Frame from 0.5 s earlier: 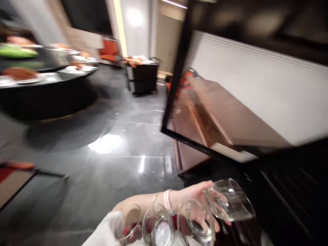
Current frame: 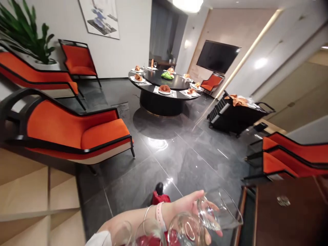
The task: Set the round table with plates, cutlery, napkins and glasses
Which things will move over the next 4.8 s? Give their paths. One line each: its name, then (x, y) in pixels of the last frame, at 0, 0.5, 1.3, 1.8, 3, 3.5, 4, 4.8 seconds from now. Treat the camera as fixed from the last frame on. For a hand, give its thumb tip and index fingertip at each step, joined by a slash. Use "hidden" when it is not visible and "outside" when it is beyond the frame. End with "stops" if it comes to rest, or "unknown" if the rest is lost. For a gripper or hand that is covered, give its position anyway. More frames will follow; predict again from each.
clear glass tumbler: (219, 210) (179, 107) (148, 73) (140, 66) (143, 70) stops
clear glass tumbler: (187, 231) (166, 115) (141, 74) (133, 64) (122, 55) (126, 54) (130, 55) hidden
clear glass tumbler: (151, 236) (152, 98) (136, 54) (132, 46) (121, 41) (127, 43) (127, 43) (138, 44)
clear glass tumbler: (121, 234) (140, 112) hidden hidden hidden hidden (124, 46) hidden
clear glass tumbler: hidden (184, 88) (152, 78) (149, 80) (147, 76) stops
left hand: (202, 190)/(222, 210) (170, 98)/(178, 100) (144, 67)/(148, 67) (136, 60)/(140, 61) (127, 53)/(129, 53) (132, 54)/(133, 53) (133, 51)/(133, 51) (142, 51)/(142, 52)

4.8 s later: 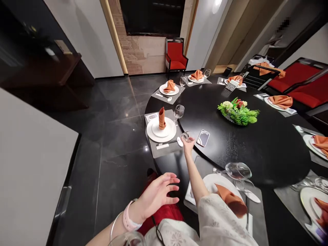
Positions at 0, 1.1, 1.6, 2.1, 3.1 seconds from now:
clear glass tumbler: (128, 240) (116, 93) (101, 36) (172, 81) (172, 42)
clear glass tumbler: hidden (104, 96) (94, 69) (126, 54) (156, 39)
left hand: (171, 176)/(177, 176) (151, 99)/(153, 99) (121, 64)/(123, 63) (140, 53)/(141, 53) (173, 42)/(174, 43)

